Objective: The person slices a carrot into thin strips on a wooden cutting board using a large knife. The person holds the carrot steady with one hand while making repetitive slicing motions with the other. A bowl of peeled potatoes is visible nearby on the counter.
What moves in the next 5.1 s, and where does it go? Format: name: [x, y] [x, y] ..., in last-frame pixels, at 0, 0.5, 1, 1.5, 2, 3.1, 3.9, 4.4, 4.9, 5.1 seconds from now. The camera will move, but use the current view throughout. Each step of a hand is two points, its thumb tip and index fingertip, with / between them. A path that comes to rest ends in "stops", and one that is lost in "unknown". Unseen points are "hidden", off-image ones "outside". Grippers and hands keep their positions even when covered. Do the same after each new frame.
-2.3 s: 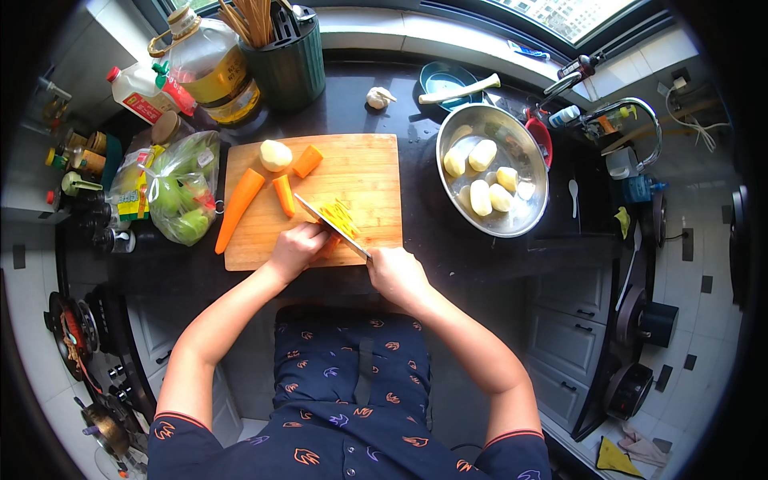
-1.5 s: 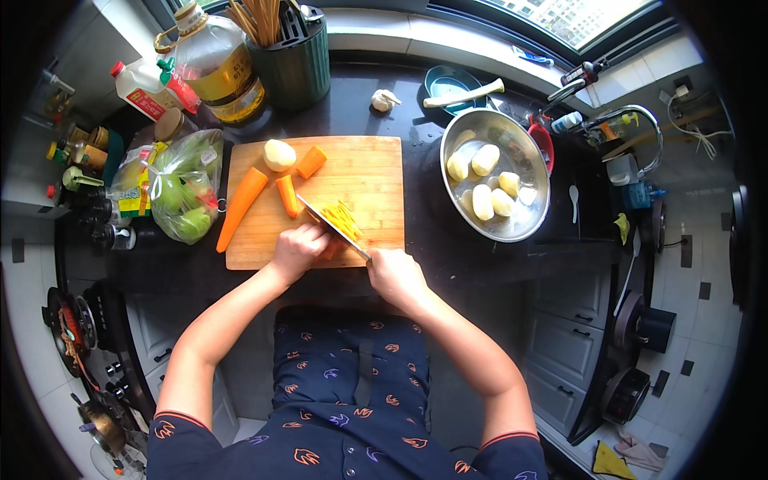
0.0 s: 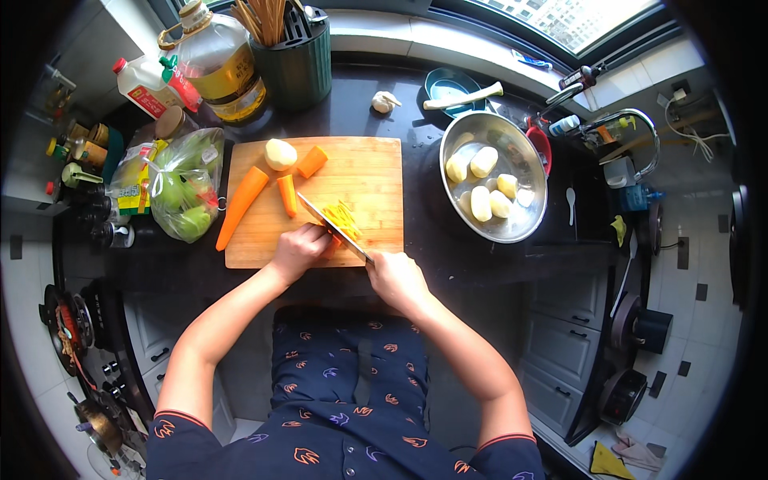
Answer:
large kitchen knife: [336, 229] [335, 229] [337, 230] [331, 226] [339, 230] [355, 226] [356, 233] [344, 243] [339, 251] [333, 246]
stack of flat carrot slices: [331, 242] [329, 244] [331, 243] [324, 244] [324, 243] [326, 243] [327, 243] [327, 244] [319, 253] [318, 253]
left hand: [327, 241]/[325, 240] [327, 247]/[325, 243] [328, 241]/[324, 239] [317, 248]/[317, 241] [315, 246]/[319, 241] [324, 245]/[329, 233] [324, 249]/[329, 236] [322, 251]/[328, 242] [316, 260]/[316, 255] [316, 260]/[315, 255]
right hand: [370, 263]/[373, 266] [367, 260]/[370, 262] [371, 263]/[374, 267] [358, 259]/[362, 262] [370, 263]/[374, 267] [385, 260]/[389, 264] [384, 271]/[389, 273] [381, 279]/[381, 276] [384, 288]/[384, 280] [377, 283]/[375, 272]

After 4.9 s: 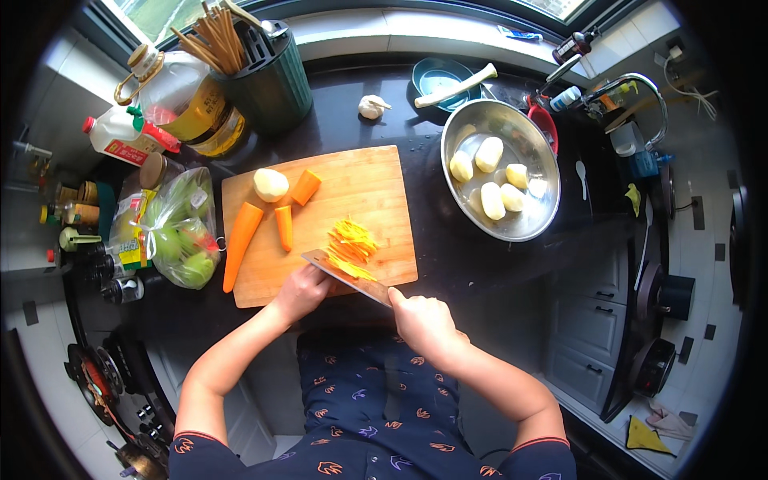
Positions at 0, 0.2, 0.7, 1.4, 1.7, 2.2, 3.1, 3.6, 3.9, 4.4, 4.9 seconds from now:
large kitchen knife: [349, 277] [342, 271] [342, 273] [339, 270] [334, 270] [331, 266] [338, 267] [336, 267] [335, 266] [342, 270] [343, 267]
right hand: [402, 309]/[400, 300] [393, 303]/[390, 292] [393, 306]/[392, 294] [388, 302]/[387, 296] [387, 301]/[386, 294] [383, 299]/[384, 295] [385, 295]/[387, 294] [385, 297]/[386, 296] [383, 294]/[385, 292] [391, 298]/[391, 296] [390, 297]/[389, 293]

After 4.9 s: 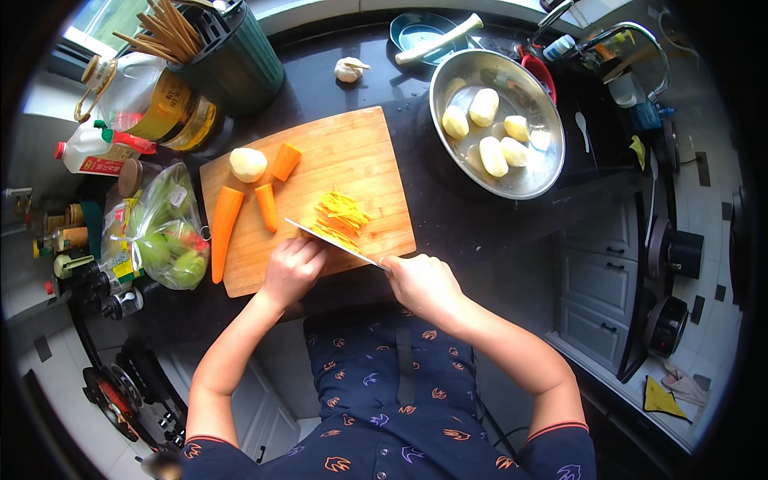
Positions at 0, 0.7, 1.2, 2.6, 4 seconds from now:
left hand: [320, 261]/[320, 257] [324, 267]/[316, 244] [325, 257]/[316, 241] [324, 258]/[312, 239] [326, 258]/[301, 228]

